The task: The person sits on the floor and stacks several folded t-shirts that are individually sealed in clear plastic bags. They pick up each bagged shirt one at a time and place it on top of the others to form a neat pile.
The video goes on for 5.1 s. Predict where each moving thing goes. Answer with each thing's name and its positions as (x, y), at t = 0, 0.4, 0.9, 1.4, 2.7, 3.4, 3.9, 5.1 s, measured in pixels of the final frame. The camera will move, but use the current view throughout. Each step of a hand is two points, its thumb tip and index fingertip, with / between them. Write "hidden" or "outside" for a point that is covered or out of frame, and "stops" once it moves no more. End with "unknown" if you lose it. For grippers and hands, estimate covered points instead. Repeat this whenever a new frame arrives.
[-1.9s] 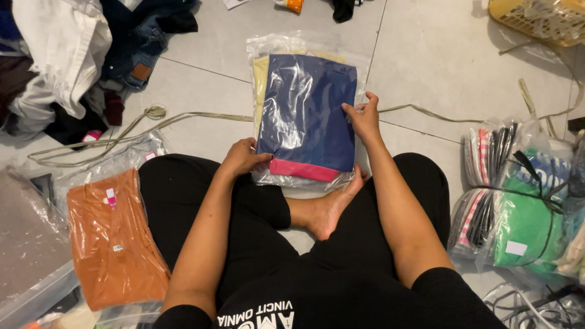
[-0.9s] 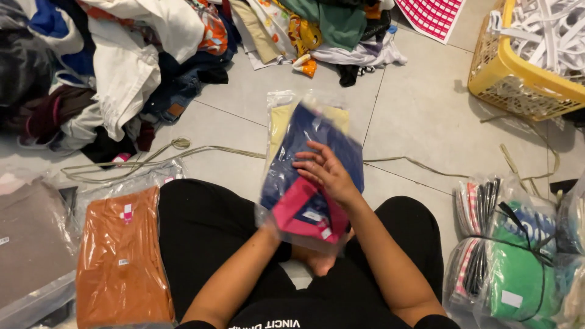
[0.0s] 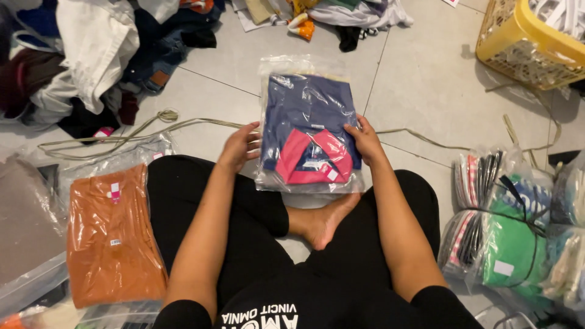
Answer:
left hand: (253, 123)/(258, 122) (268, 147)/(262, 133) (273, 147)/(260, 134) (265, 182)/(262, 147) (266, 165)/(260, 142) (267, 166)/(261, 142) (268, 168)/(261, 143) (274, 159)/(259, 136)
right hand: (345, 124)/(350, 114) (346, 126)/(348, 117) (347, 126)/(353, 119) (348, 128)/(354, 119) (304, 143)/(322, 114) (288, 163)/(304, 124) (300, 154)/(318, 116) (327, 134)/(353, 124)

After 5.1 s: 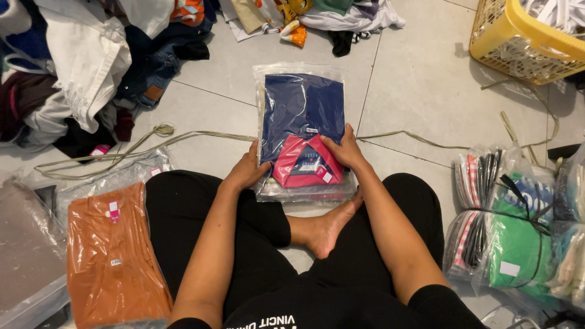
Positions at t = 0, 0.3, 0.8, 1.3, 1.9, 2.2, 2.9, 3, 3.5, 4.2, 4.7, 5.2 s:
left hand: (271, 163)/(256, 141) (271, 163)/(256, 143) (276, 159)/(255, 143) (279, 154)/(254, 143) stops
right hand: (322, 136)/(348, 124) (322, 135)/(348, 124) (321, 135)/(347, 126) (321, 137)/(342, 137) (310, 138)/(331, 130) (312, 138)/(332, 130) (312, 137)/(331, 131) (314, 138)/(335, 132) (327, 133)/(336, 133) (336, 129)/(337, 124) (332, 130)/(334, 125) (327, 130)/(325, 131)

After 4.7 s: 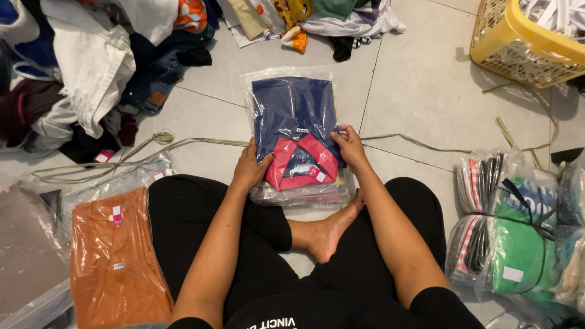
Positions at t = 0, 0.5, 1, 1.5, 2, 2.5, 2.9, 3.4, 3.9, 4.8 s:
left hand: (273, 154)/(253, 139) (276, 155)/(252, 138) (277, 157)/(253, 140) (279, 156)/(254, 140) (278, 158)/(254, 141) (277, 157)/(255, 142) (275, 152)/(254, 125) (277, 153)/(259, 131) (284, 140)/(271, 118) (261, 135)/(257, 140)
right hand: (332, 133)/(334, 128) (327, 133)/(326, 134) (329, 135)/(332, 133) (329, 137)/(334, 136) (328, 139)/(332, 137) (341, 134)/(338, 131) (309, 144)/(318, 121) (298, 152)/(308, 124) (296, 161)/(305, 132) (335, 136)/(353, 124)

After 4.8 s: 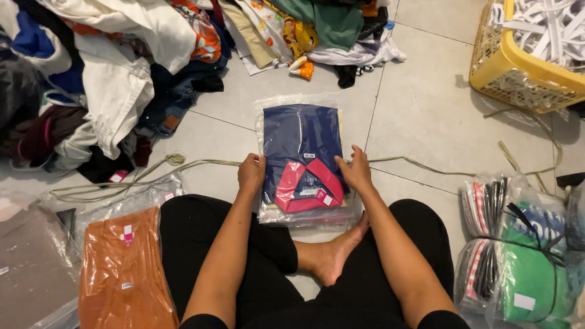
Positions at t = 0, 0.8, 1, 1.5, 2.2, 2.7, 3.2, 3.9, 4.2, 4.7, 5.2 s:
bagged navy polo shirt with pink collar: (303, 157) (303, 155) (302, 155) (304, 152) (276, 161) stops
bagged rust-orange shirt: (126, 278) (126, 278) (126, 278) (126, 278) (126, 278) (118, 273) (109, 283) (111, 277) (111, 278) (106, 284) (150, 263)
left hand: (264, 156)/(261, 160) (255, 149)/(259, 151) (265, 154)/(252, 140) (288, 162)/(269, 146) (216, 224)/(191, 204) (161, 299)/(129, 270) (179, 285)/(148, 269) (176, 277)/(152, 265) (178, 275)/(152, 259) (131, 283)/(132, 260) (194, 283)/(186, 262)
right hand: (335, 157)/(353, 146) (347, 152)/(346, 147) (338, 155)/(352, 141) (309, 169)/(317, 144) (229, 200)/(231, 165) (130, 323)/(116, 292) (127, 306)/(126, 288) (132, 293)/(129, 277) (135, 286)/(130, 273) (162, 277)/(153, 264) (202, 214)/(192, 220)

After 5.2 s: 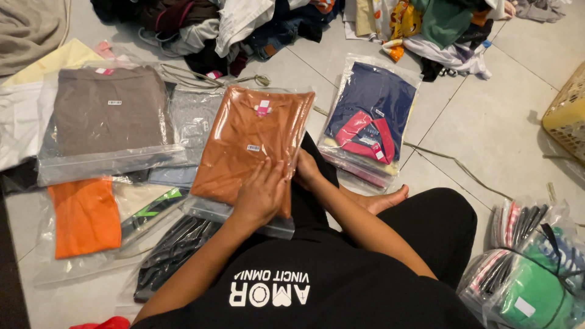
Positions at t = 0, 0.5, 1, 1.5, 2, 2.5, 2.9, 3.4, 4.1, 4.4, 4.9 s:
bagged rust-orange shirt: (253, 151) (259, 152) (334, 140) (380, 137) (371, 144) (391, 154) (328, 143) (340, 146) (392, 167) (391, 149) (376, 129)
left hand: (284, 180)/(283, 161) (282, 159)/(269, 130) (341, 145)/(334, 108) (336, 135)/(335, 134) (335, 140)/(333, 139) (348, 141)/(348, 124) (354, 137)/(357, 136) (352, 129)/(361, 135) (346, 152)/(349, 141) (336, 151)/(335, 133) (334, 147)/(330, 130)
right hand: (291, 138)/(277, 141) (294, 133)/(278, 142) (365, 129)/(357, 118) (424, 135)/(405, 124) (409, 134)/(402, 128) (416, 142)/(411, 143) (387, 142)/(396, 129) (392, 141)/(389, 140) (454, 148)/(453, 147) (466, 144)/(460, 134) (403, 155)/(407, 148)

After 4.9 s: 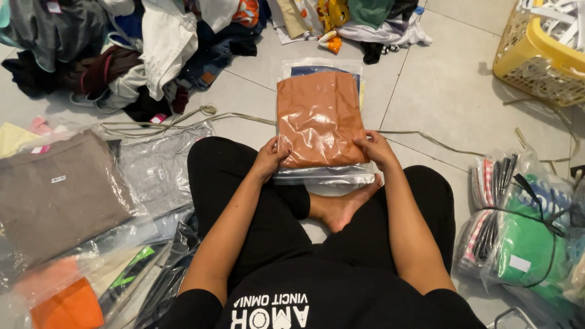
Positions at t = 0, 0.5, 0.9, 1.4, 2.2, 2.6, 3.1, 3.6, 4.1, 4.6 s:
bagged rust-orange shirt: (321, 123) (325, 108) (326, 107) (325, 102) stops
left hand: (289, 151)/(283, 135) (287, 140)/(282, 127) (290, 140)/(287, 131) (288, 138)/(284, 131) (292, 135)/(284, 127) (288, 139)/(284, 127) (283, 135)/(278, 132) (290, 141)/(284, 133) stops
right hand: (354, 139)/(358, 131) (362, 123)/(365, 116) (358, 127)/(362, 124) (360, 127)/(364, 125) (320, 143)/(338, 110) (310, 151)/(306, 130) (315, 145)/(307, 128) (312, 151)/(301, 136) (319, 147)/(307, 133) (307, 159)/(303, 134)

